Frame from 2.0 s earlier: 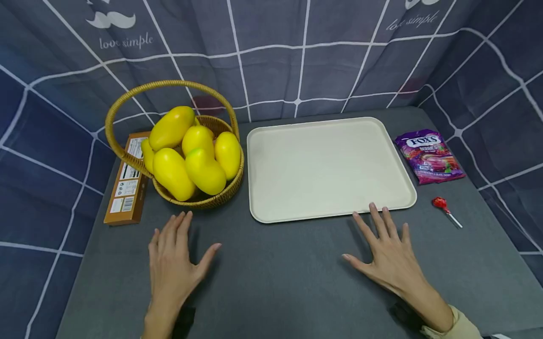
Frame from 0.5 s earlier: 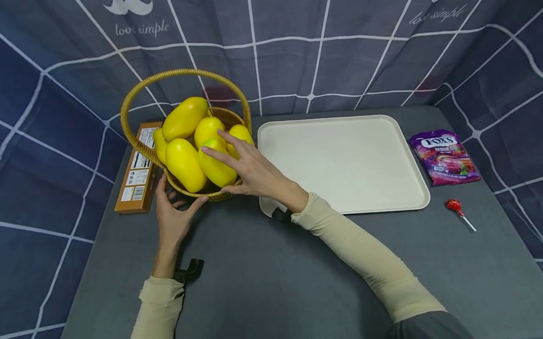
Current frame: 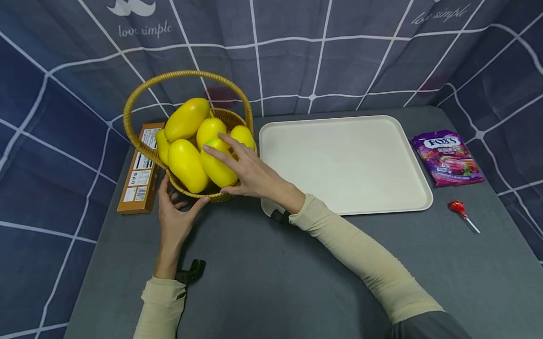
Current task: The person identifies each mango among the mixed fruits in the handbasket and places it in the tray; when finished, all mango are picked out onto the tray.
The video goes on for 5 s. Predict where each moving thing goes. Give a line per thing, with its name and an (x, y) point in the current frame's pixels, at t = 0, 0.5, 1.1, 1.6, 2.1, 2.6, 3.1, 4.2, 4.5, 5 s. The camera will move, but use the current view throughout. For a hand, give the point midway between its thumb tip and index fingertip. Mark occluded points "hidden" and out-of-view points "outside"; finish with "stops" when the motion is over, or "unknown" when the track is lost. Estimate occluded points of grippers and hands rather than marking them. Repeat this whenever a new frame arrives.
yellow mango: (219, 164) (222, 161) (237, 155) (269, 144) (285, 139) (280, 141) stops
right hand: (209, 171) (212, 166) (227, 158) (261, 149) (277, 140) (272, 141) (271, 141) (271, 141) (271, 140) (245, 143)

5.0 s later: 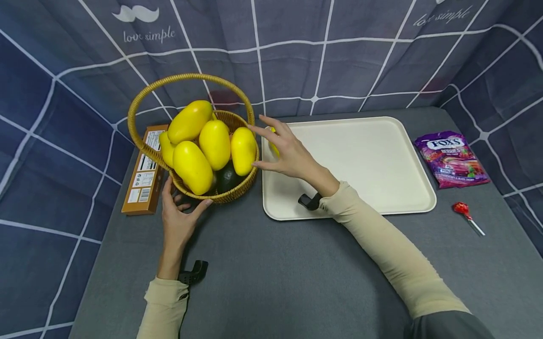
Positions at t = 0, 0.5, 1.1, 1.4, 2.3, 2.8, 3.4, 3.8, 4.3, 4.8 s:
yellow mango: (193, 168) (193, 168) (193, 168) (193, 168) (200, 166) (243, 162) (279, 176) (289, 183) (289, 189) (288, 188)
right hand: (248, 146) (207, 170) (190, 176) (186, 176) (195, 174) (238, 169) (277, 181) (287, 187) stops

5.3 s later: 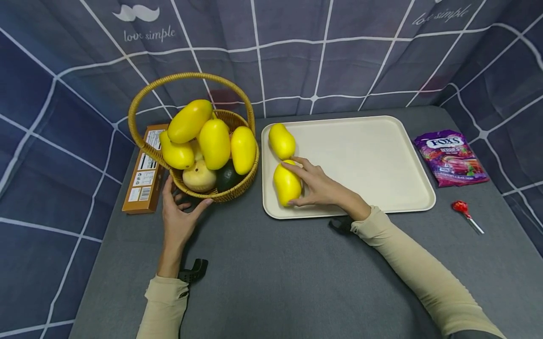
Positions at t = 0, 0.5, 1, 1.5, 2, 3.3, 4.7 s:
yellow mango: (190, 121) (190, 121) (190, 121) (190, 121) (188, 121) (189, 117) (222, 133)
right hand: (283, 185) (285, 186) (259, 172) (209, 141) (183, 121) (179, 123) (223, 134)

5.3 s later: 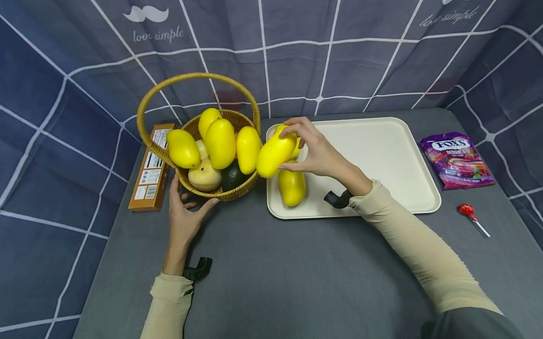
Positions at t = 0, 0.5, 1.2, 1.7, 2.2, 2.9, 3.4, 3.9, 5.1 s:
yellow mango: (277, 151) (311, 162) (325, 171) stops
right hand: (279, 152) (314, 162) (321, 174) (319, 176) (320, 174) (322, 174) (288, 167) (250, 162) (207, 159)

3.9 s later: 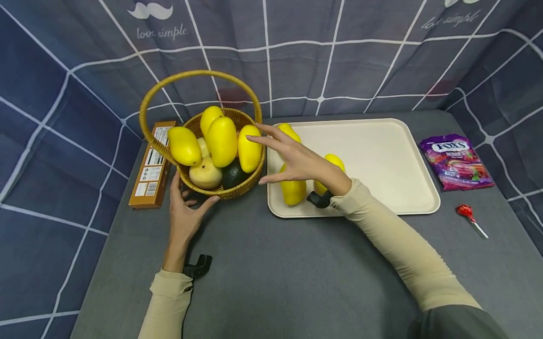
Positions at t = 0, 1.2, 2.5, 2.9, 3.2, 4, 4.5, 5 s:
yellow mango: (221, 141) (220, 146) (226, 153) (246, 152) (257, 150) (299, 135) (318, 137) (315, 138)
right hand: (252, 160) (209, 157) (214, 161) (236, 159) (248, 157) (294, 139) (311, 137) (310, 138)

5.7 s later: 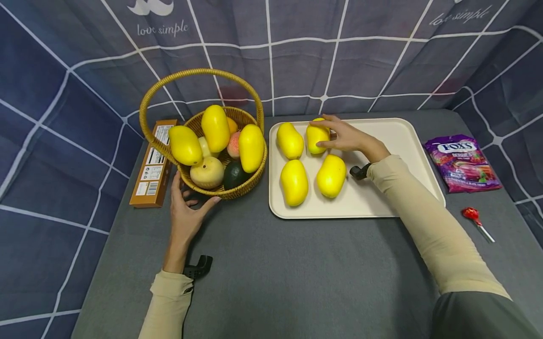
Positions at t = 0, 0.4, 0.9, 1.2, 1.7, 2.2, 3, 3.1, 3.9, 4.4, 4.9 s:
yellow mango: (251, 148) (251, 148) (251, 148) (251, 148) (250, 148) (244, 152) (245, 149) (245, 149) (284, 143) (323, 130) (347, 134)
right hand: (314, 134) (316, 134) (297, 138) (275, 149) (246, 155) (235, 159) (236, 157) (237, 157) (276, 150) (317, 135) (340, 135)

